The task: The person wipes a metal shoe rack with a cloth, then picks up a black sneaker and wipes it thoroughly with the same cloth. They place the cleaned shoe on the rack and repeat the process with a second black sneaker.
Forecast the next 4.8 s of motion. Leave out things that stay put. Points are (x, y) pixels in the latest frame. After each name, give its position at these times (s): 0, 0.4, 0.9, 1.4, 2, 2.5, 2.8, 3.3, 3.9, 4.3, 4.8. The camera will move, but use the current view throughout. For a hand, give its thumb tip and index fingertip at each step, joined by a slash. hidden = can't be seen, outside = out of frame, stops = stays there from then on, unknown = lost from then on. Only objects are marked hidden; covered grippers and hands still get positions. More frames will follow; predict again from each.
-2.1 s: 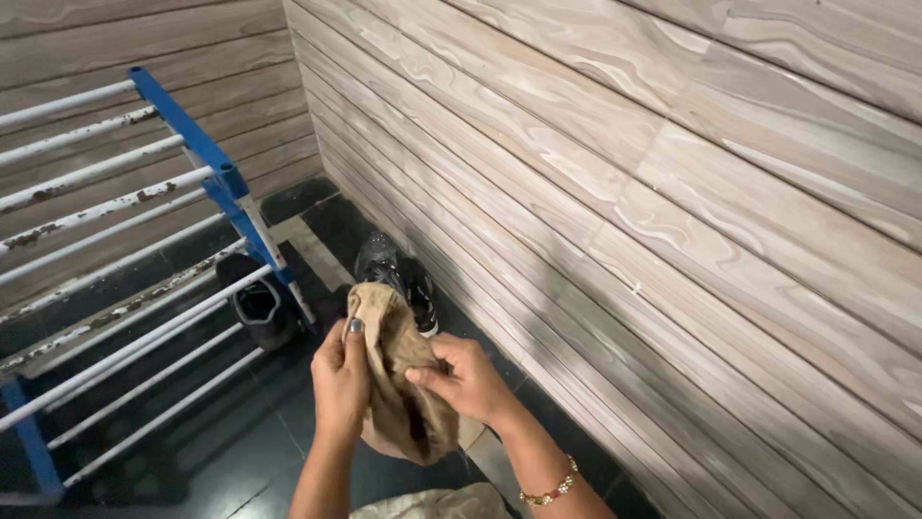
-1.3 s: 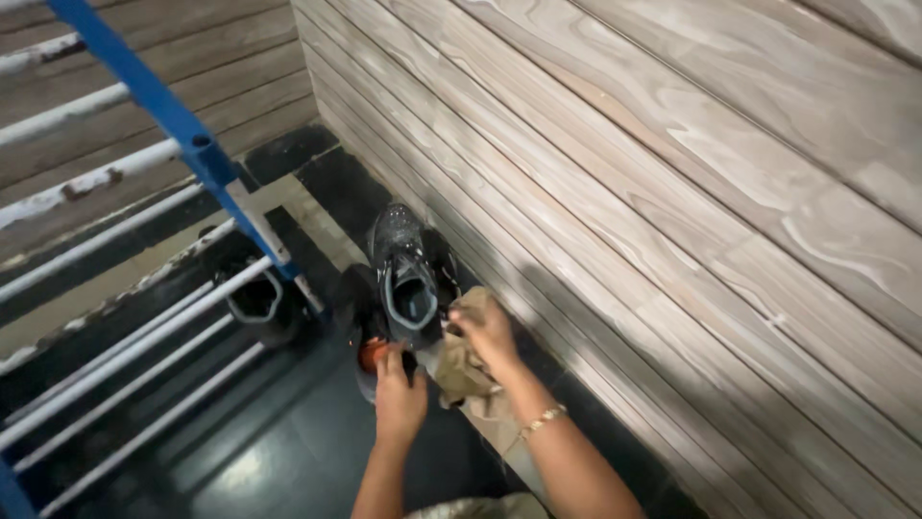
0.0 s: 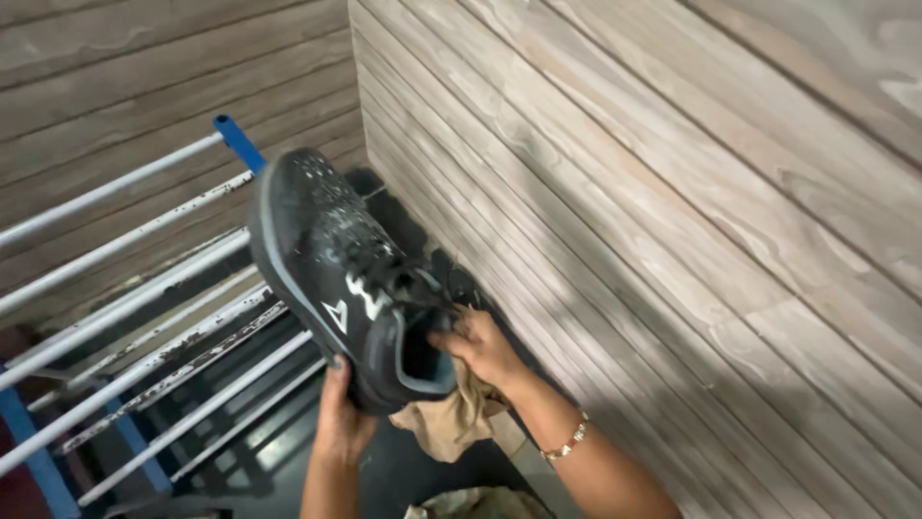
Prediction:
tan cloth: (451, 412) (456, 381) (349, 295) (402, 301) (386, 355) (352, 321) (323, 316) (333, 373) (199, 288) (245, 404) (253, 315)
black sneaker with white logo: (350, 281) (230, 297) (241, 229) (278, 257) (238, 277) (224, 221) (167, 234) (177, 255) (230, 273) (206, 314) (226, 338)
left hand: (337, 353)/(365, 331) (253, 360)/(250, 327) (309, 328)/(273, 303) (282, 354)/(270, 313) (232, 386)/(254, 338) (240, 345)/(213, 312) (300, 367)/(296, 325) (184, 380)/(222, 355) (199, 375)/(257, 316) (216, 402)/(261, 352) (258, 396)/(291, 360)
right hand: (437, 339)/(427, 316) (457, 338)/(465, 342) (284, 327)/(279, 250) (436, 257)/(394, 211) (356, 347)/(332, 289) (339, 278)/(342, 215) (310, 306)/(311, 250) (311, 370)/(307, 330) (181, 333)/(168, 256) (282, 424)/(233, 424) (265, 344)/(258, 307)

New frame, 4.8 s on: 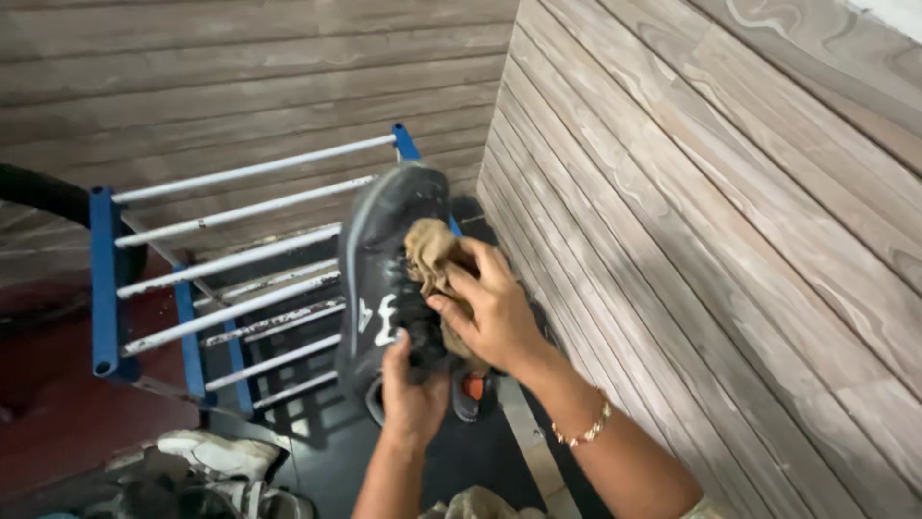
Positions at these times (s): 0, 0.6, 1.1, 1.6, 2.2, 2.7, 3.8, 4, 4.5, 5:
tan cloth: (436, 271) (449, 281) (447, 284) (438, 302) (447, 291) (467, 288) (488, 380) (429, 305) (385, 318) (411, 327)
black sneaker with white logo: (392, 285) (395, 282) (407, 306) (395, 309) (415, 304) (434, 304) (414, 298) (403, 304) (390, 298) (335, 303)
left hand: (400, 338)/(426, 318) (386, 352)/(418, 329) (429, 339)/(460, 345) (419, 343)/(443, 329) (415, 338)/(447, 321) (436, 330)/(469, 315) (348, 336)/(409, 305) (368, 328)/(421, 299) (345, 336)/(388, 305) (292, 352)/(349, 305)
right hand: (439, 295)/(441, 266) (433, 277)/(444, 236) (425, 268)/(430, 236) (426, 306)/(421, 272) (452, 307)/(446, 276) (469, 305)/(468, 272) (484, 344)/(471, 314) (447, 327)/(429, 300) (400, 329)/(382, 311) (416, 313)/(408, 298)

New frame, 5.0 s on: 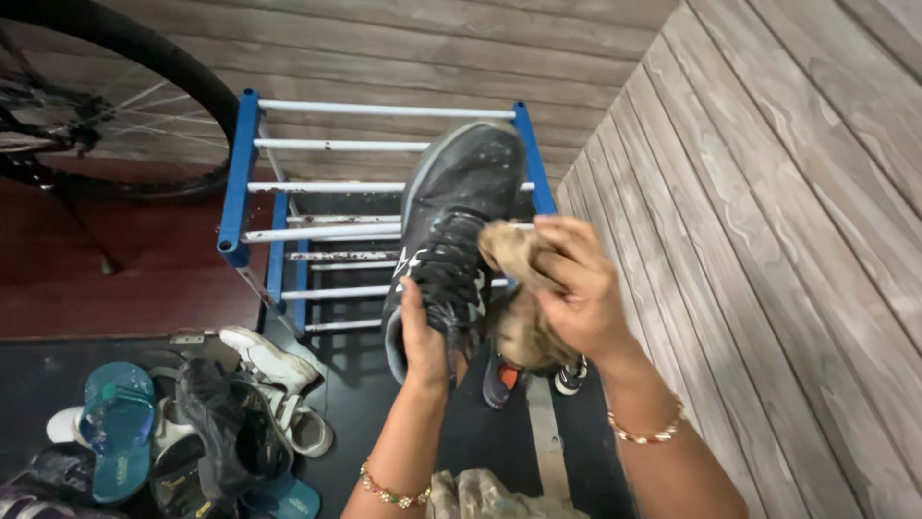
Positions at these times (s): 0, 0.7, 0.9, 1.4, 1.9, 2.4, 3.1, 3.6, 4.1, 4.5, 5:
tan cloth: (524, 288) (511, 297) (505, 291) (577, 237) (537, 274) (610, 251) (557, 225) (537, 304) (524, 234) (590, 284) (581, 236)
black sneaker with white logo: (449, 245) (475, 284) (454, 288) (478, 281) (484, 276) (493, 258) (472, 284) (483, 287) (479, 274) (476, 274) (495, 293)
left hand: (402, 278)/(459, 252) (494, 337)/(500, 317) (489, 339)/(496, 323) (485, 335)/(495, 315) (487, 341)/(501, 315) (409, 298)/(464, 288) (433, 324)/(483, 335) (458, 321)/(505, 313) (421, 303)/(466, 289) (391, 302)/(444, 283) (434, 316)/(480, 310)
right hand: (532, 277)/(530, 260) (505, 312)/(496, 300) (518, 310)/(511, 301) (595, 260)/(596, 210) (543, 292)/(533, 270) (628, 237)/(658, 194) (567, 231)/(550, 207) (539, 277)/(524, 274) (531, 263)/(519, 250) (600, 248)/(613, 216) (570, 258)/(588, 217)

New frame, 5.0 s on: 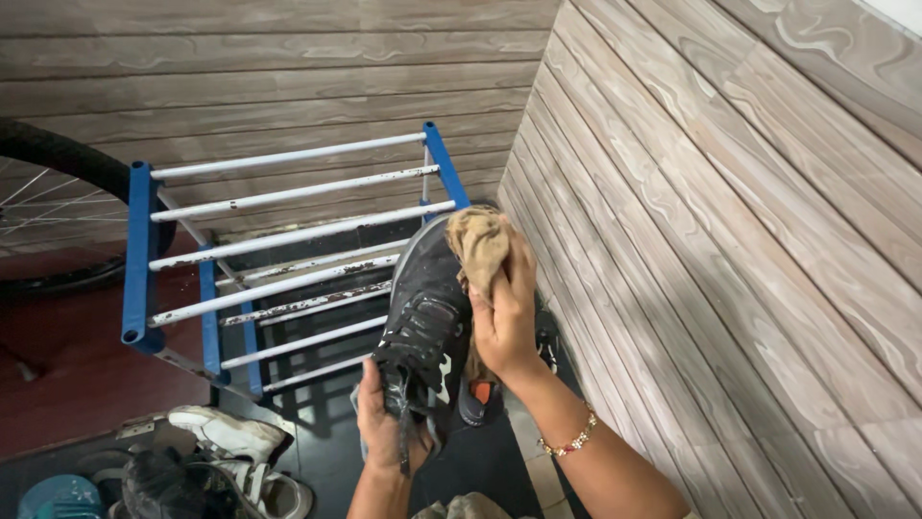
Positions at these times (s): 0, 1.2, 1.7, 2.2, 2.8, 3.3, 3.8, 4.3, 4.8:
tan cloth: (478, 257) (507, 306) (478, 303) (444, 307) (495, 304) (442, 298) (463, 294) (500, 324) (484, 288)
black sneaker with white logo: (424, 324) (428, 317) (414, 325) (414, 337) (415, 339) (388, 321) (401, 322) (402, 325) (407, 340)
left hand: (365, 362)/(412, 344) (465, 373)/(470, 375) (465, 375)/(467, 363) (467, 387)/(472, 379) (457, 385)/(461, 371) (426, 378)/(427, 359) (446, 382)/(448, 356) (443, 381)/(444, 371) (472, 384)/(473, 367)
right hand: (472, 281)/(482, 237) (526, 291)/(510, 265) (500, 317)/(480, 307) (469, 326)/(460, 340) (493, 322)/(479, 311) (455, 328)/(443, 308) (475, 317)/(462, 294) (517, 318)/(497, 288) (459, 316)/(448, 314)

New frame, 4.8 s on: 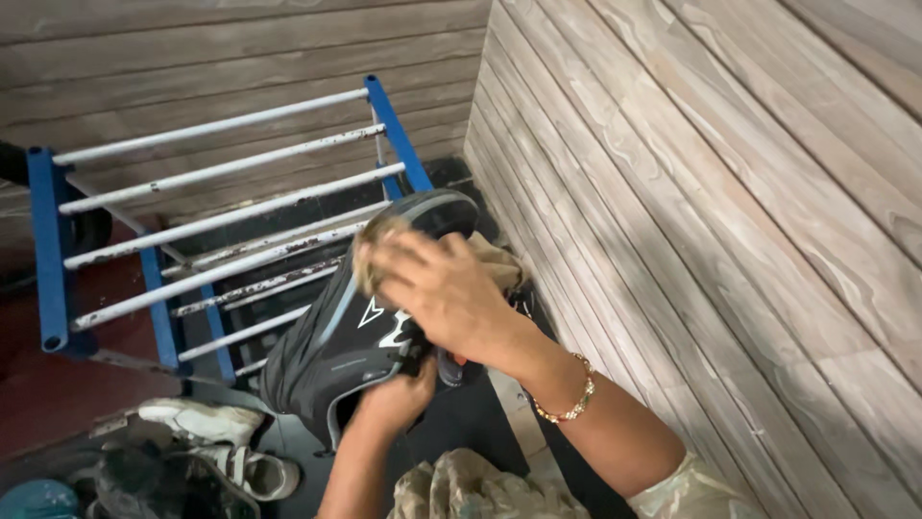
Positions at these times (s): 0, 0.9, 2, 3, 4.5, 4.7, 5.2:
tan cloth: (425, 259) (413, 276) (384, 311) (413, 294) (330, 326) (329, 317) (384, 309)
black sneaker with white logo: (360, 320) (350, 316) (355, 299) (362, 297) (304, 301) (300, 304) (348, 300)
left hand: (432, 358)/(433, 341) (392, 357)/(398, 340) (326, 332)/(362, 308) (366, 340)/(387, 326) (294, 354)/(323, 334) (298, 361)/(322, 338) (339, 352)/(361, 328)
right hand: (401, 292)/(389, 291) (404, 308)/(398, 301) (350, 295)/(348, 292) (426, 313)/(407, 301) (349, 349)/(327, 335) (350, 342)/(326, 326) (401, 332)/(380, 317)

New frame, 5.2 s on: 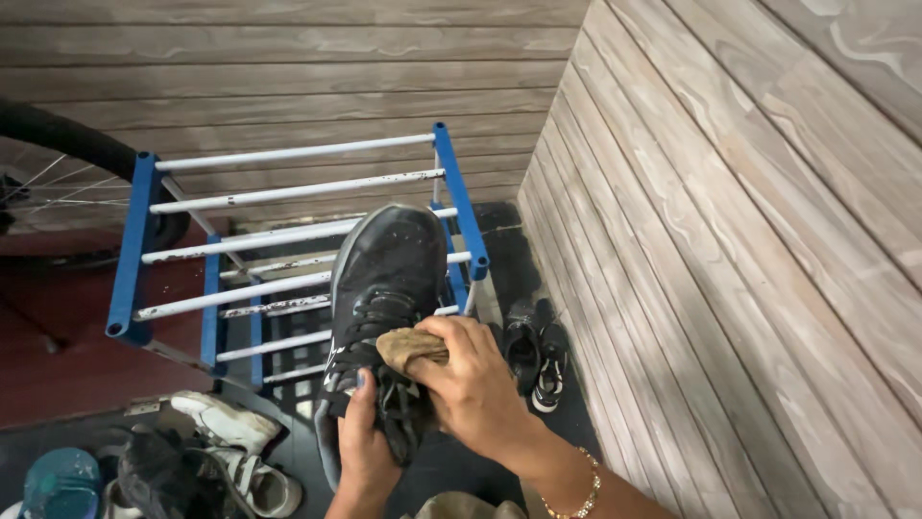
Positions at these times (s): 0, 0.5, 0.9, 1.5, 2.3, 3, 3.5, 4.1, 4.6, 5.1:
tan cloth: (411, 350) (408, 375) (363, 332) (308, 341) (274, 400) (218, 381) (334, 375) (287, 415) (257, 422) (224, 426)
black sneaker with white logo: (380, 329) (360, 347) (311, 304) (278, 309) (216, 357) (249, 367) (260, 361) (251, 386) (221, 394) (198, 402)
left hand: (362, 379)/(387, 357) (355, 393)/(377, 363) (307, 348)/(349, 327) (249, 386)/(301, 337) (191, 439)/(250, 387) (223, 436)/(271, 390) (227, 432)/(277, 398) (314, 428)/(322, 391) (282, 439)/(290, 396) (251, 455)/(259, 410)
right hand: (423, 376)/(405, 358) (417, 396)/(393, 371) (378, 366)/(347, 339) (321, 376)/(289, 355) (291, 434)/(257, 405) (235, 410)/(206, 389) (324, 316)/(334, 278) (277, 391)/(233, 363) (211, 398)/(182, 371) (195, 409)/(154, 380)

